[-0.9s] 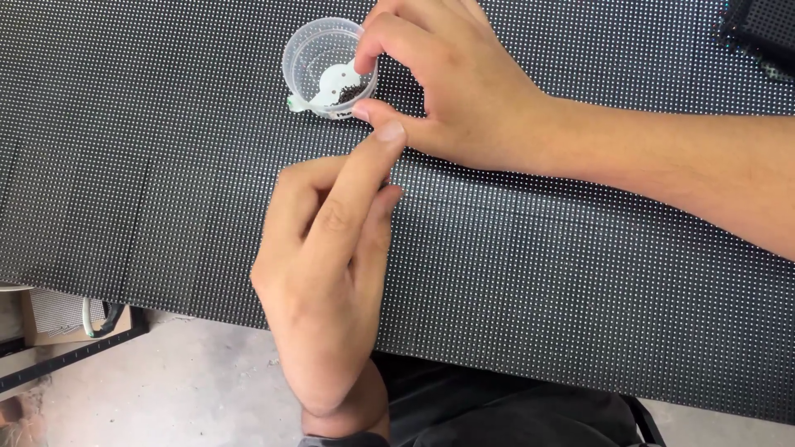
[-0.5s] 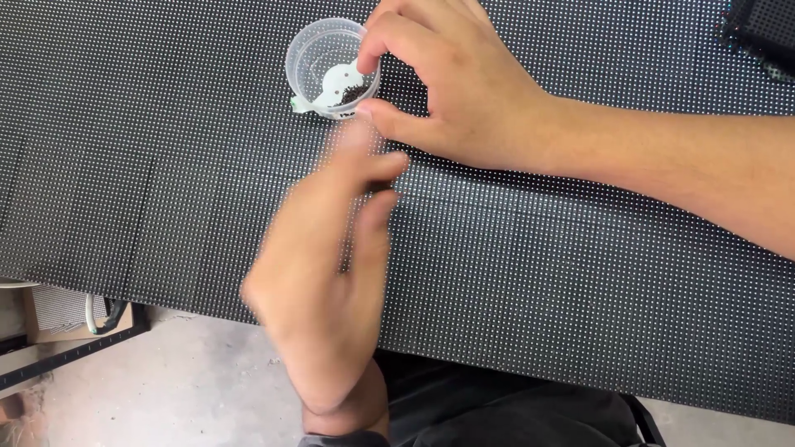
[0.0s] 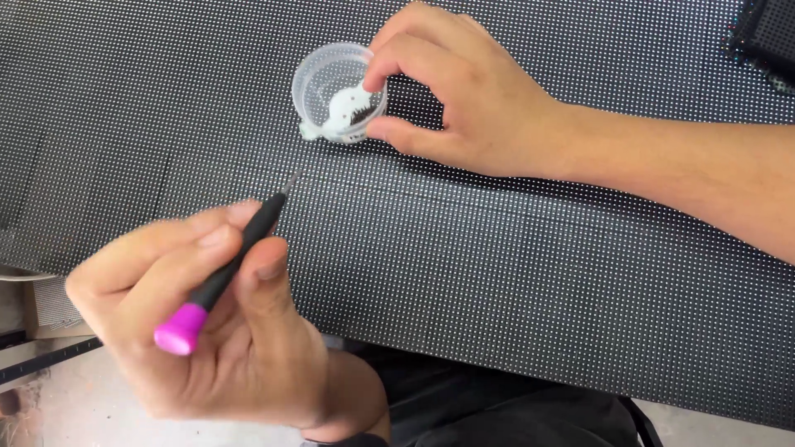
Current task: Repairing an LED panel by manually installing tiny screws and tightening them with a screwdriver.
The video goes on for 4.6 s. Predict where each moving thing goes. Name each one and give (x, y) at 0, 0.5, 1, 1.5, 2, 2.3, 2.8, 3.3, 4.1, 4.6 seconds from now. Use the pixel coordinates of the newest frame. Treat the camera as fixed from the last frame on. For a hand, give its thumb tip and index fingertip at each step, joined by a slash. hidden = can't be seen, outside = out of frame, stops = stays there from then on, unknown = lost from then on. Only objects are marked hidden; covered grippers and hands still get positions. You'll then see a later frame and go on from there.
clear plastic cup of tiny screws: (339, 92) (331, 178) (339, 196) stops
black screwdriver with magenta cap: (229, 264) (259, 216) (339, 200) (336, 143) (348, 196) (338, 175) (336, 115) (347, 52) (350, 48) (363, 47)
left hand: (259, 242)/(218, 240) (274, 213)/(256, 197) (355, 196)/(338, 184) (359, 195)/(354, 196) (370, 207)/(362, 212) (360, 192)/(346, 198) (346, 188)/(323, 213) (333, 195)/(330, 194) (440, 220)/(458, 210) (439, 193)/(456, 197)
right hand: (368, 129)/(369, 91) (368, 206)/(343, 156) (375, 183)/(357, 161) (378, 150)/(349, 138) (392, 180)/(366, 166) (382, 170)/(363, 156) (388, 124)/(368, 136) (397, 75)/(376, 105) (404, 69)/(393, 102) (416, 70)/(402, 103)

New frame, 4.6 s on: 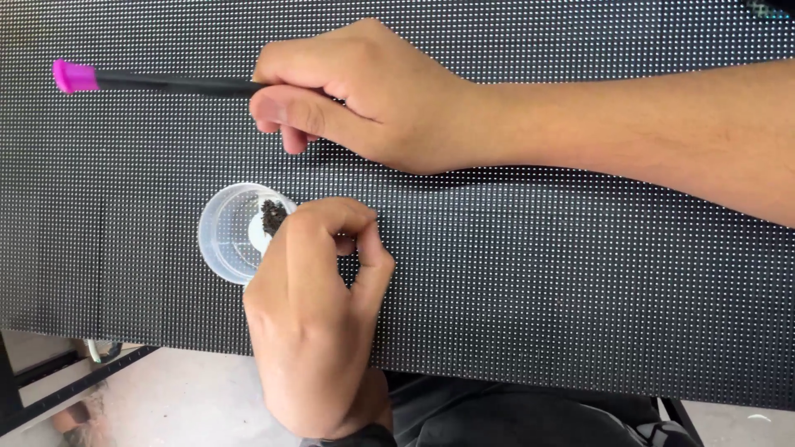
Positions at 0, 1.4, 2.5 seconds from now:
black screwdriver with magenta cap: (186, 84) (217, 89) (190, 136)
left hand: (349, 220)/(360, 227) (356, 376)/(367, 385) (236, 217)/(149, 182)
right hand: (253, 102)/(276, 131) (277, 104)/(315, 126) (275, 140)/(298, 159)

